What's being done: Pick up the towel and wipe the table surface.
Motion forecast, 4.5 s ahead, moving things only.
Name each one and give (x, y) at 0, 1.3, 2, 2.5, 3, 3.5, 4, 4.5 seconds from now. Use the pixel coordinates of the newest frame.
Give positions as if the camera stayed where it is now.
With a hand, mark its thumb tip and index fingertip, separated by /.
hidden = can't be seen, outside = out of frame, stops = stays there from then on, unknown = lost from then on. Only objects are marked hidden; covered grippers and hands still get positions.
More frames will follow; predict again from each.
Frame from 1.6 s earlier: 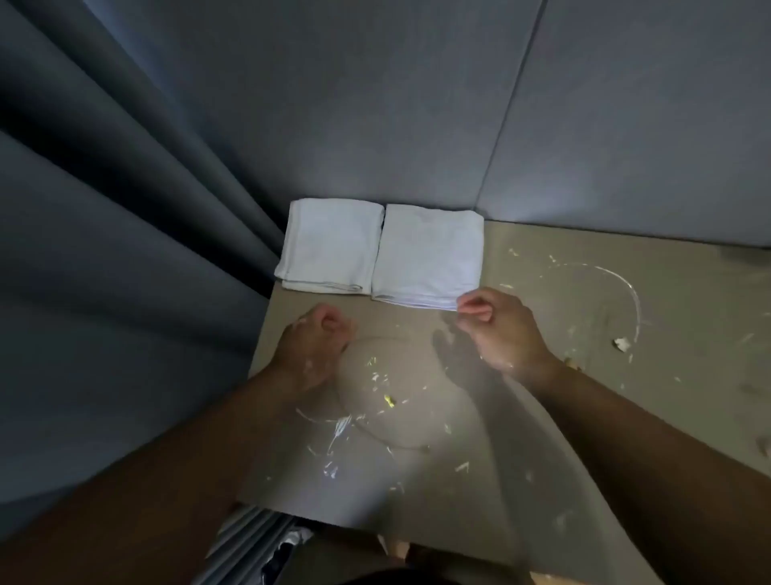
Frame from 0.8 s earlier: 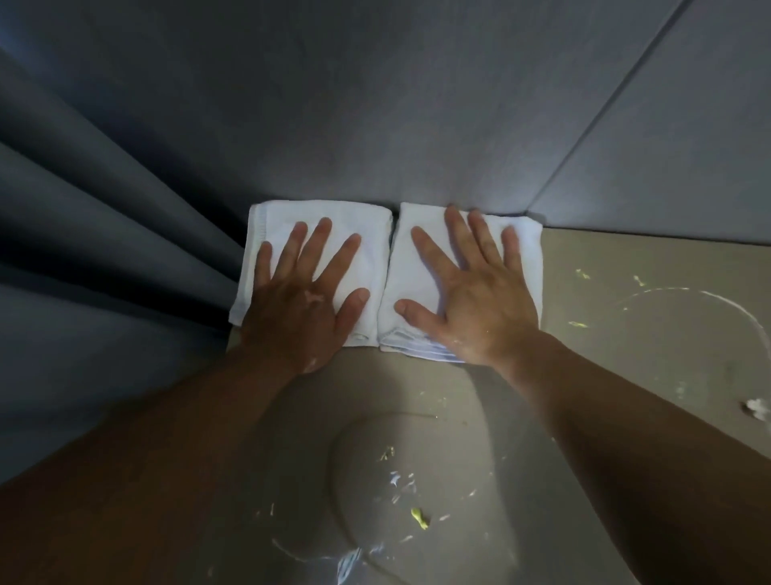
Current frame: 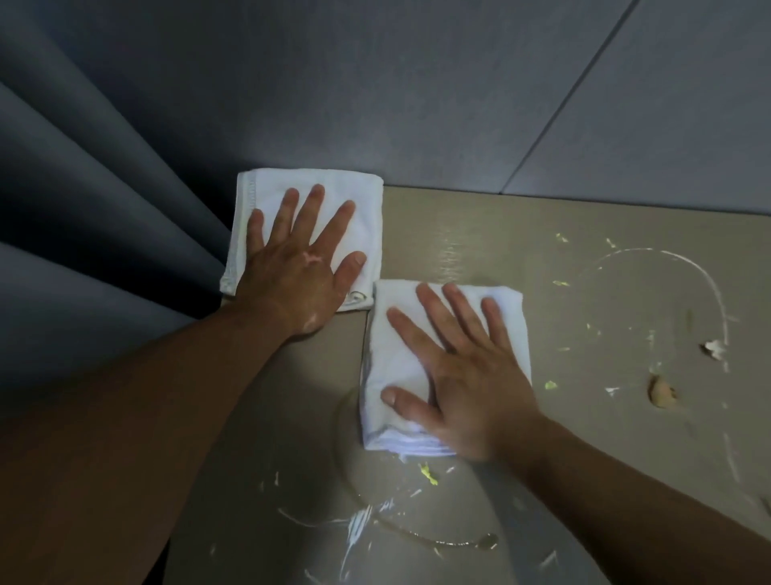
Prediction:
folded white towel: (446, 367) (405, 405) (335, 402) (333, 547) (290, 383) (253, 556) outside outside
left hand: (358, 251)/(344, 198) (201, 452)/(189, 401) (170, 531)/(178, 471) (165, 541)/(173, 481) (164, 548)/(199, 553) (125, 540)/(192, 538) (154, 530)/(153, 492) (327, 551)/(336, 490)
right hand: (389, 387)/(395, 314) (337, 412)/(363, 336) (270, 411)/(296, 337) outside/(269, 496) (218, 393)/(248, 319) outside/(192, 485) outside/(313, 560) (448, 543)/(445, 472)

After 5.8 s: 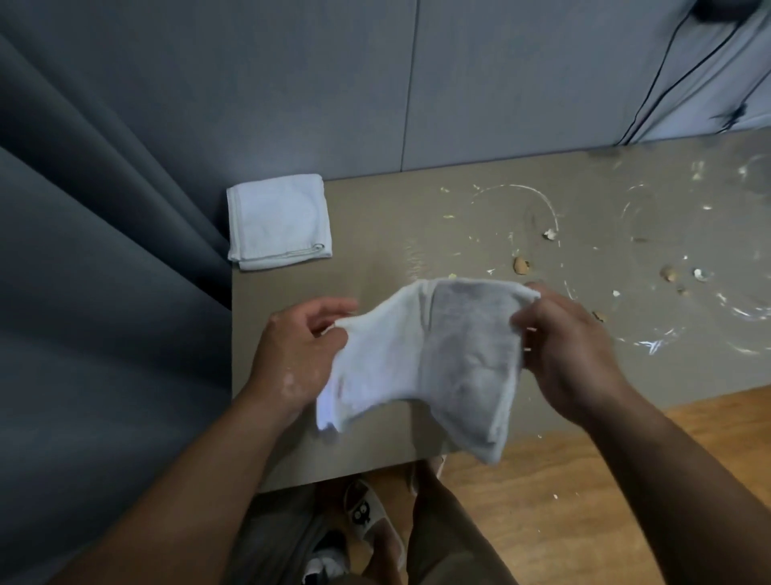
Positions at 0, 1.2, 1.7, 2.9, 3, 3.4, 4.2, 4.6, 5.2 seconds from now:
folded white towel: (428, 356) (363, 377) (352, 397) (420, 393) (437, 369) (460, 330) (568, 366) (528, 382) (417, 303)
left hand: (337, 329)/(358, 304) (340, 418)/(363, 403) (275, 397)/(270, 365) (329, 350)/(323, 327) (341, 343)/(336, 317) (347, 341)/(342, 308) (367, 326)/(353, 296) (369, 325)/(355, 294) (333, 312)/(330, 290)
right hand: (516, 315)/(501, 321) (404, 398)/(385, 401) (306, 429)/(308, 366) (381, 403)/(383, 355) (398, 375)/(403, 331) (423, 324)/(439, 288) (539, 349)/(558, 321) (495, 355)/(534, 337) (383, 295)/(393, 263)

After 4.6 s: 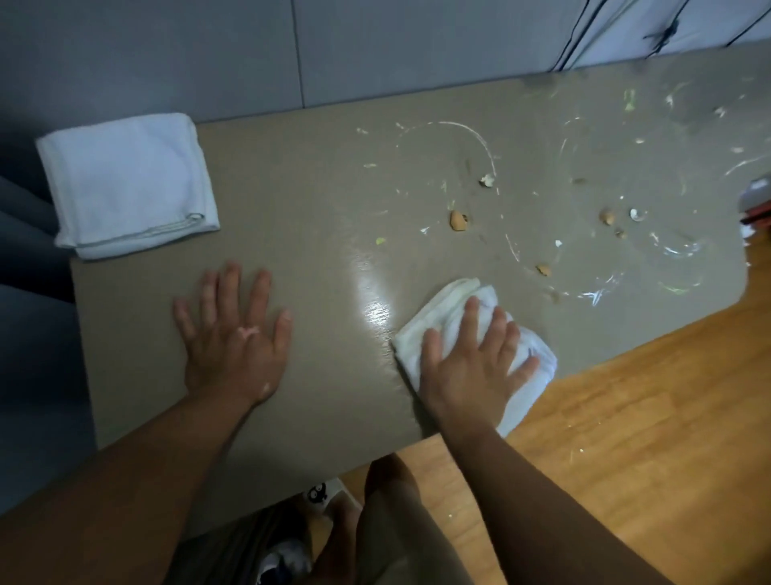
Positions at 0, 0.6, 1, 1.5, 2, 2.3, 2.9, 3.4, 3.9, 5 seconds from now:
folded white towel: (475, 356) (340, 279) (338, 286) (345, 327) (313, 204) (320, 237) (359, 162) (506, 144) (434, 161) (467, 222)
left hand: (281, 313)/(260, 275) (230, 303)/(223, 274) (229, 304)/(223, 273) (228, 311)/(222, 274) (225, 309)/(223, 273) (230, 304)/(220, 274) (302, 228)/(282, 193) (304, 192)/(276, 157) (307, 188)/(277, 153) (305, 187)/(280, 159)
right hand: (437, 331)/(477, 303) (294, 273)/(304, 230) (282, 285)/(327, 240) (295, 361)/(276, 320) (260, 182)/(275, 151) (252, 250)/(262, 194) (307, 141)/(318, 109) (478, 109)/(502, 98) (389, 131)/(420, 107) (422, 197)/(451, 168)

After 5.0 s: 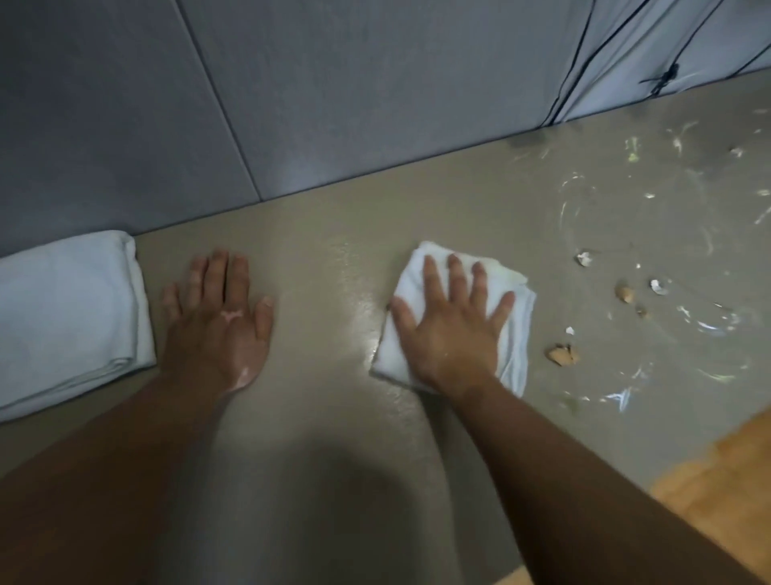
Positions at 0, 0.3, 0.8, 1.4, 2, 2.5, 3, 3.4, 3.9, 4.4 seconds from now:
folded white towel: (455, 321) (471, 436) (591, 317) (525, 430) (646, 397) (669, 374) (631, 429) (726, 372) (742, 365) (658, 369)
left hand: (260, 296)/(233, 262) (314, 328)/(289, 291) (425, 299)/(406, 256) (428, 293)/(409, 248) (507, 304)/(495, 264) (512, 304)/(494, 260) (526, 293)/(500, 256) (533, 279)/(508, 237) (541, 279)/(513, 234) (544, 278)/(517, 231)
right hand: (399, 297)/(431, 256) (399, 423)/(419, 363) (542, 285)/(567, 259) (461, 397)/(492, 351) (595, 353)/(622, 327) (629, 324)/(671, 309) (578, 381)/(611, 350) (682, 328)/(713, 310) (704, 319)/(743, 310) (606, 330)/(625, 297)

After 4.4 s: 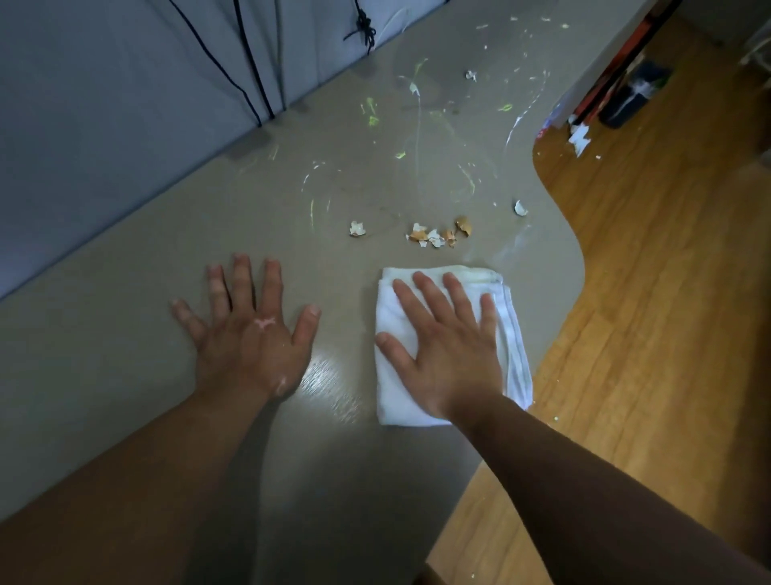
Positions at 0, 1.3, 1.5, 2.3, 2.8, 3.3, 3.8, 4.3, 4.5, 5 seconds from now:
folded white towel: (451, 345) (489, 292) (512, 231) (477, 317) (368, 305) (356, 201) (282, 236) (307, 168) (341, 145) (354, 167)
left hand: (308, 301)/(269, 258) (298, 239)/(267, 218) (295, 241)/(265, 218) (290, 232)/(265, 210) (222, 237)/(198, 219) (198, 250)/(162, 222) (187, 255)/(164, 229) (190, 254)/(166, 235) (246, 228)/(221, 209) (282, 195)/(256, 178)
right hand: (386, 330)/(402, 280) (429, 288)/(437, 246) (462, 224)/(474, 191) (419, 331)/(431, 281) (307, 336)/(299, 275) (299, 196)/(319, 157) (213, 256)/(212, 209) (244, 166)/(246, 122) (283, 139)/(288, 101) (300, 178)/(292, 137)

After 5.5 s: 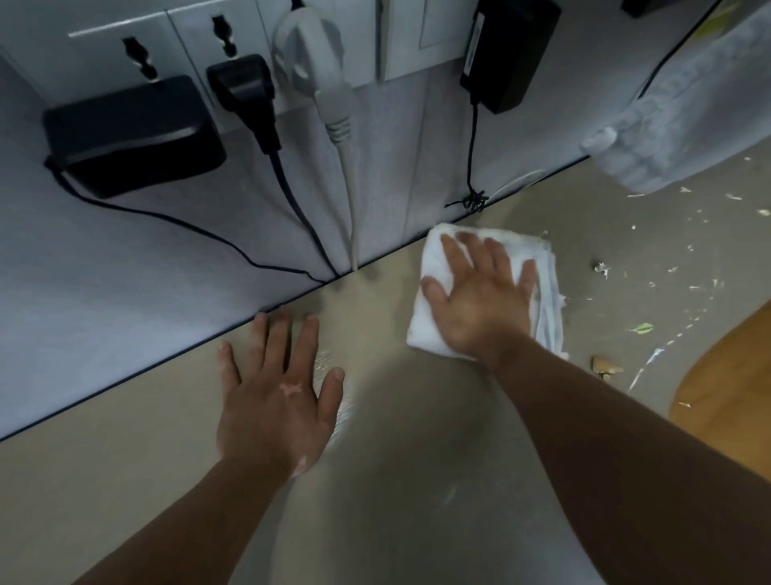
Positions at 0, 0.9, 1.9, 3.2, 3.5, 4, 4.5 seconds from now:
folded white towel: (487, 294) (508, 285) (494, 483) (574, 452) (622, 382) (727, 293) (628, 390)
left hand: (332, 367)/(307, 321) (335, 366)/(307, 320) (341, 359)/(315, 313) (463, 345)/(444, 299) (466, 332)/(449, 290) (467, 328)/(448, 285) (474, 318)/(456, 275)
right hand: (431, 274)/(450, 231) (448, 266)/(471, 226) (423, 506)/(423, 428) (500, 434)/(519, 374) (558, 361)/(576, 314) (681, 263)/(703, 239) (570, 360)/(602, 327)

